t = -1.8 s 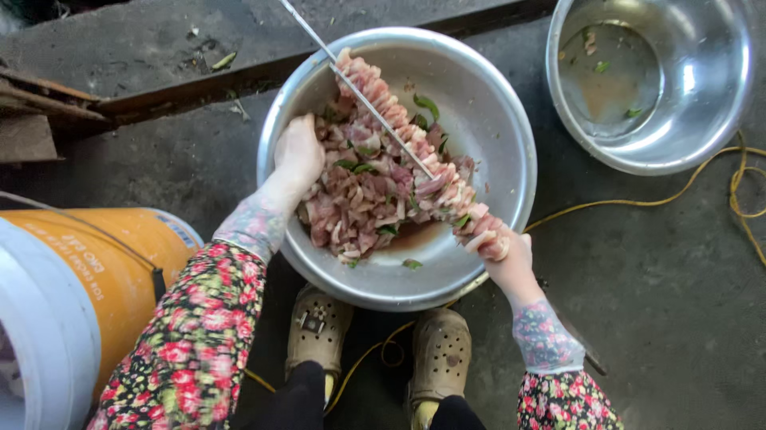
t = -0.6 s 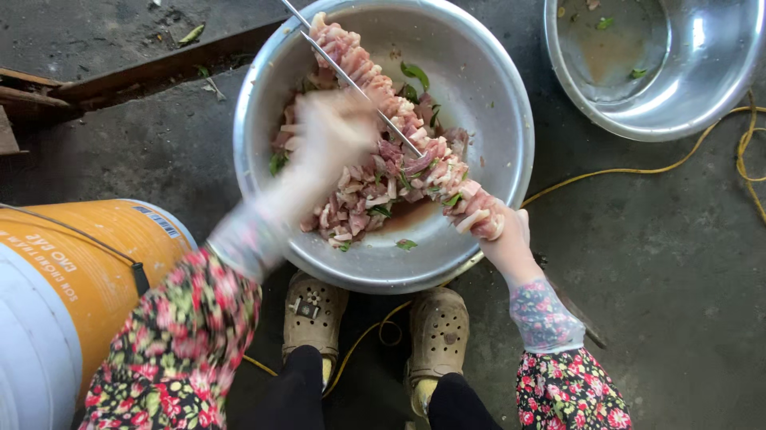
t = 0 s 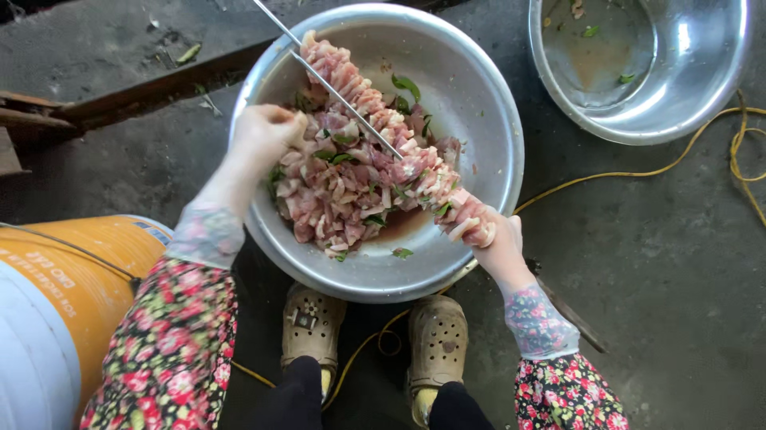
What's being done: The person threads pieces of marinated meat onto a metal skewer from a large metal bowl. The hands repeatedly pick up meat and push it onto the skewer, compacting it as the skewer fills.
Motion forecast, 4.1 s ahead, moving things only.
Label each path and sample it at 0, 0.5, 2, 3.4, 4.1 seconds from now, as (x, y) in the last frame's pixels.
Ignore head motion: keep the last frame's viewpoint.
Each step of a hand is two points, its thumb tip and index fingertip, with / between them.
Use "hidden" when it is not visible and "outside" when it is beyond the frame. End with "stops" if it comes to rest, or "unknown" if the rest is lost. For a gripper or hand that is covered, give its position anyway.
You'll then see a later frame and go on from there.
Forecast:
pale strip of fatty meat: (297, 124) (286, 49) (411, 168) (388, 166) (395, 159)
small pink meat piece: hidden hidden hidden (317, 55) (400, 148)
left hand: (299, 123)/(296, 128) (296, 60)/(294, 44) (396, 167)/(415, 154) (318, 61)/(334, 54) (333, 163)/(329, 156)

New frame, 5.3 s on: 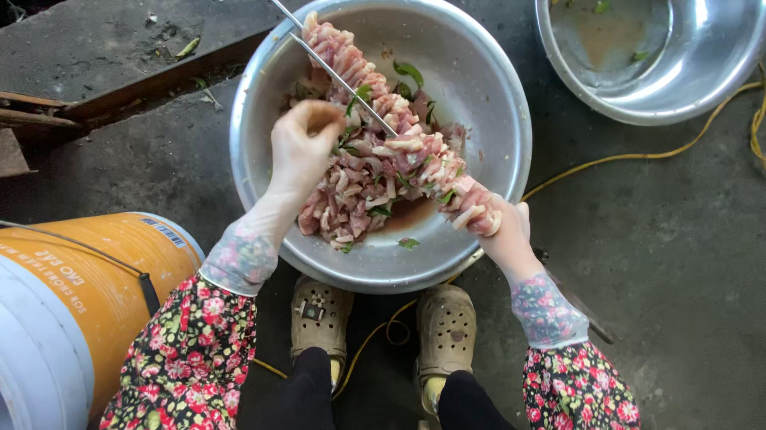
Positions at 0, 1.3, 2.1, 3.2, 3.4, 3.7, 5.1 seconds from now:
pink meat slice: hidden (301, 55) (305, 60) (400, 135) hidden hidden hidden
pink and white meat piece: hidden hidden hidden (343, 139) (291, 46) (304, 25) (395, 124)
left hand: (340, 134)/(346, 123) (293, 46)/(306, 34) (298, 55)/(314, 48) (328, 142)/(323, 133) (285, 45)/(295, 39) (289, 31)/(297, 13) (353, 220)/(354, 213)

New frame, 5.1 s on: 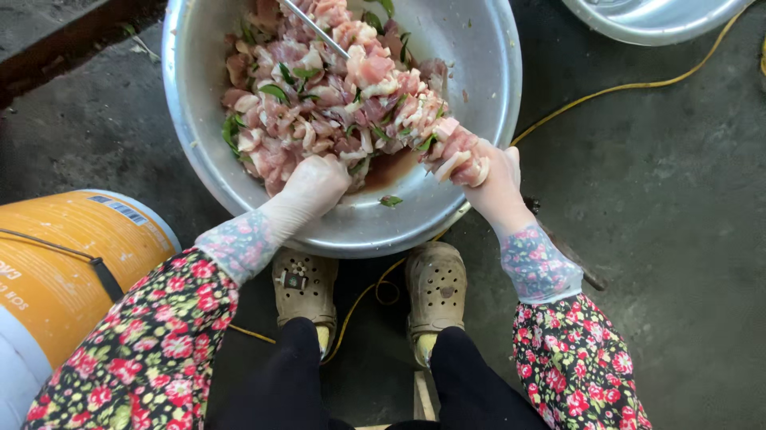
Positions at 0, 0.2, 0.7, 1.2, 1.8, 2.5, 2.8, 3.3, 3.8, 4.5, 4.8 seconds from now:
meat piece with green leaf: hidden (329, 184) outside outside hidden hidden hidden hidden hidden hidden hidden
pink meat chunk with fat: hidden hidden hidden hidden hidden outside outside outside outside (363, 56) hidden
left hand: (331, 179)/(331, 172) (333, 193)/(334, 183) outside outside (317, 159)/(321, 153) outside outside outside outside (308, 150)/(308, 148) (255, 28)/(265, 24)

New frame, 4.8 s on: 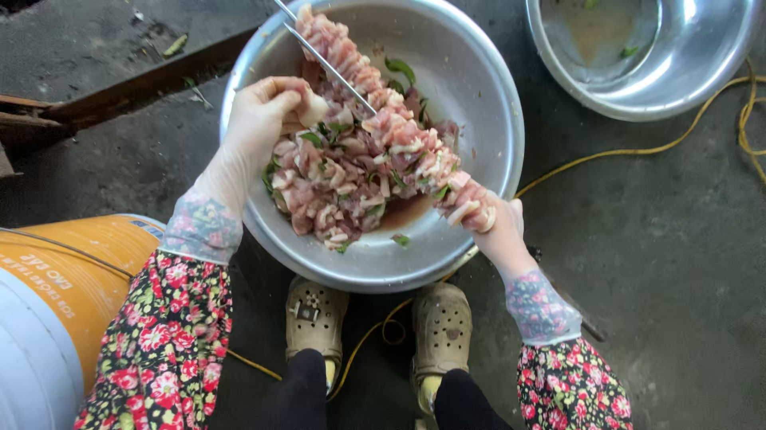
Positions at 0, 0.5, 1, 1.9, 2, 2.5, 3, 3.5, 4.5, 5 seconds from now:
pink meat chunk with fat: (306, 102) (301, 21) (376, 119) hidden hidden hidden hidden hidden hidden hidden
long fatty meat strip: hidden hidden hidden (286, 56) (284, 50) (302, 16) (335, 84) (331, 62) (371, 104) (374, 105)
left hand: (298, 94)/(306, 91) (292, 13)/outside (346, 157)/(361, 137) (283, 46)/(290, 40) (277, 38)/(281, 29) (295, 7)/(311, 13) (314, 101)/(312, 85) (296, 33)/(301, 27) (355, 182)/(357, 178) (364, 204)/(362, 194)

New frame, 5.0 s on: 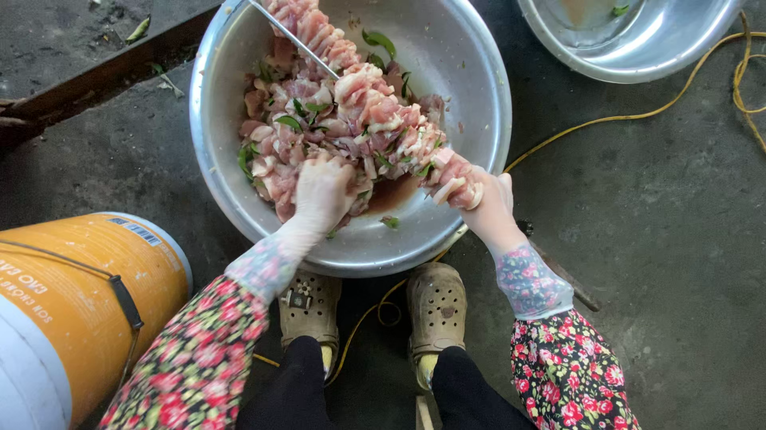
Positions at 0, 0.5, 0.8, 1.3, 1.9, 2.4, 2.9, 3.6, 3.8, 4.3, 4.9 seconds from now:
pink meat piece: hidden (345, 159) (297, 98) (252, 4) (279, 26) (345, 78) hidden hidden hidden hidden hidden
pink meat piece: hidden hidden hidden hidden hidden hidden (266, 64) (339, 68) (346, 79) hidden hidden
left hand: (348, 188)/(345, 177) (338, 158)/(335, 148) (290, 104)/(292, 93) outside (282, 40)/(294, 43) (306, 162)/(309, 159) (257, 60)/(267, 49) (328, 82)/(338, 51) (302, 164)/(301, 156) (297, 188)/(285, 180) (309, 180)/(295, 176)

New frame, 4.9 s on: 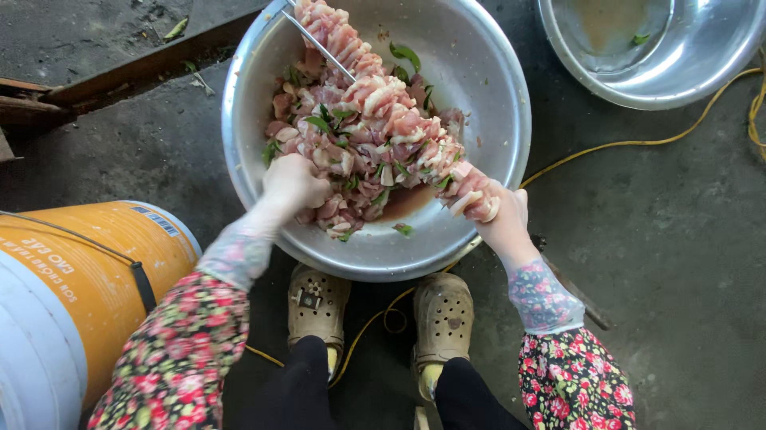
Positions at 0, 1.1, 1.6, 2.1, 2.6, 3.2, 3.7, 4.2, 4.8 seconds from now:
pink meat slice: hidden (274, 20) (305, 18) (373, 78) (363, 82) (360, 77) (365, 81) (367, 85) (371, 86)
dark green leaf: hidden hidden hidden hidden hidden hidden hidden (331, 138) (327, 122)
left hand: (329, 186)/(315, 181) (271, 2)/(274, 0) (300, 17)/outside (361, 103)/(378, 67) (386, 180)/(389, 179) (359, 140)/(355, 131) (365, 148)/(368, 147) (333, 161)/(330, 147) (319, 128)/(305, 128)

